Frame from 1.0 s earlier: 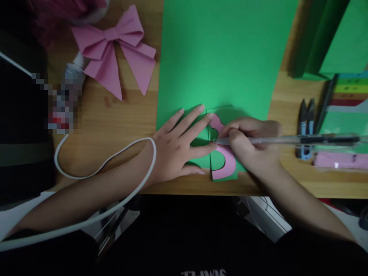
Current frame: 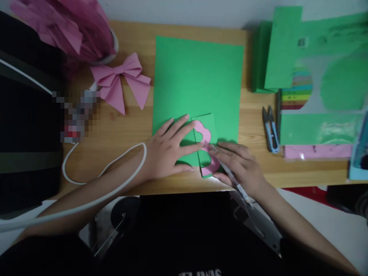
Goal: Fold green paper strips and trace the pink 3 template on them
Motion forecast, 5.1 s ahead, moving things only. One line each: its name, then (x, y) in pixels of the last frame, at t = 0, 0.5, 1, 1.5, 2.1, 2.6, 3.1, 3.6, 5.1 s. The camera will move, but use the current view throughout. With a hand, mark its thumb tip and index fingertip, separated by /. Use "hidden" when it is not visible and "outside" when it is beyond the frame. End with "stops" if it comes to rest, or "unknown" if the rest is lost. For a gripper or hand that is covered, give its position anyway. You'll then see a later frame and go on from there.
clear gel pen: (237, 185) (238, 194) (238, 194) (251, 174) (242, 166) (241, 166) (242, 167) (241, 168) (261, 183)
left hand: (193, 170)/(204, 145) (196, 183)/(206, 158) (190, 195)/(204, 170) stops
right hand: (212, 173)/(210, 154) (217, 164)/(207, 153) (217, 165)/(209, 154) (230, 154)/(215, 143) (215, 148)/(204, 153) (214, 147)/(203, 151) (215, 148)/(204, 153) (214, 149)/(204, 153) (228, 161)/(218, 163)

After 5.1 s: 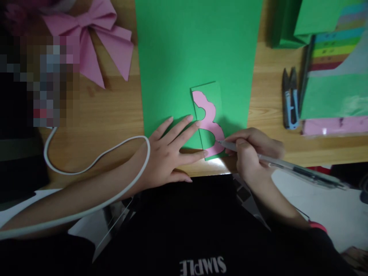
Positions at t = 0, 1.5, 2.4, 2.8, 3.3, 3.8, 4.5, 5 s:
clear gel pen: (279, 164) (266, 165) (265, 163) (266, 164) (277, 167) (274, 174) (254, 154) (277, 150)
right hand: (236, 140)/(224, 144) (224, 146)/(213, 153) (222, 146)/(212, 154) (222, 145)/(212, 154) (228, 145)/(218, 152) (236, 145)/(223, 148) (218, 131)/(210, 134) (244, 124)/(230, 125)

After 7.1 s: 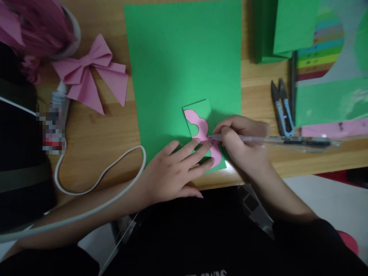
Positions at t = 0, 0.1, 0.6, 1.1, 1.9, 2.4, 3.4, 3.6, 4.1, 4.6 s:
clear gel pen: (270, 140) (271, 141) (275, 142) (276, 155) (278, 171) (279, 179) (280, 186) (278, 189) (276, 185) (279, 191)
right hand: (224, 129)/(215, 139) (224, 129)/(216, 140) (226, 130)/(217, 139) (229, 135)/(221, 144) (235, 143)/(224, 149) (235, 148)/(226, 153) (238, 152)/(226, 155) (237, 155)/(226, 157) (236, 152)/(225, 154) (238, 158)/(227, 160)

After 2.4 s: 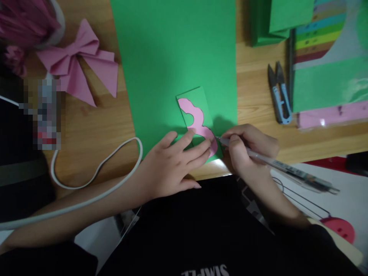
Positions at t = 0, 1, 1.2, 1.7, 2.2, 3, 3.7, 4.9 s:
clear gel pen: (275, 163) (275, 171) (274, 174) (272, 170) (274, 176) (274, 186) (273, 186) (269, 184)
right hand: (231, 136)/(221, 141) (233, 140)/(222, 144) (233, 143)/(221, 146) (232, 140)/(221, 142) (234, 146)/(223, 148) (234, 152)/(223, 153) stops

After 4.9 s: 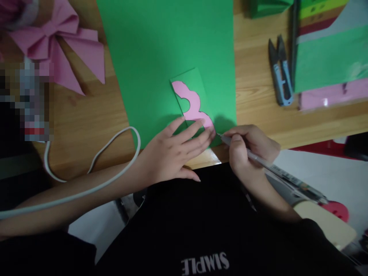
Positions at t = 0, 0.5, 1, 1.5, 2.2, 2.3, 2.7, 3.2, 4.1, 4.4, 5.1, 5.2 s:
clear gel pen: (269, 166) (276, 172) (272, 172) (269, 173) (269, 175) (267, 176) (255, 180) (253, 180) (249, 178) (249, 176) (294, 160) (293, 155)
left hand: (200, 177)/(214, 137) (199, 176)/(214, 137) (197, 173)/(215, 136) (197, 172)/(214, 136) (197, 169)/(214, 136) (197, 168)/(213, 136) (197, 175)/(211, 139) (197, 174)/(211, 140) (195, 175)/(211, 140) (195, 176)/(211, 141) (199, 147)/(200, 140) (200, 148)/(200, 140)
right hand: (234, 137)/(223, 137) (235, 142)/(224, 144) (236, 143)/(223, 144) (231, 145)/(220, 149) (229, 145)/(218, 149) (227, 146)/(217, 150) (215, 151)/(208, 156) (214, 152)/(206, 156) (215, 151)/(207, 156) (215, 150)/(207, 154) (270, 134)/(253, 133) (273, 132)/(256, 132)

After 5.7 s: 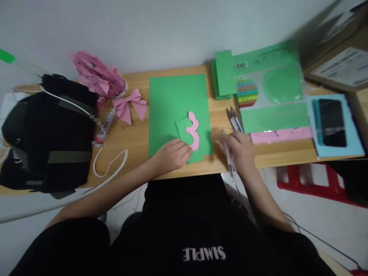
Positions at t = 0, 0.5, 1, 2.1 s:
clear gel pen: (228, 153) (218, 126) stops
pink paper 3 template: (193, 131) (193, 131) (191, 133) (201, 122)
left hand: (188, 151)/(190, 153) (183, 150)/(180, 147) (183, 152)/(184, 147) (182, 144)/(184, 138)
right hand: (219, 140)/(218, 139) (200, 134)/(200, 127) (192, 135)/(198, 128) (198, 141)/(196, 133)

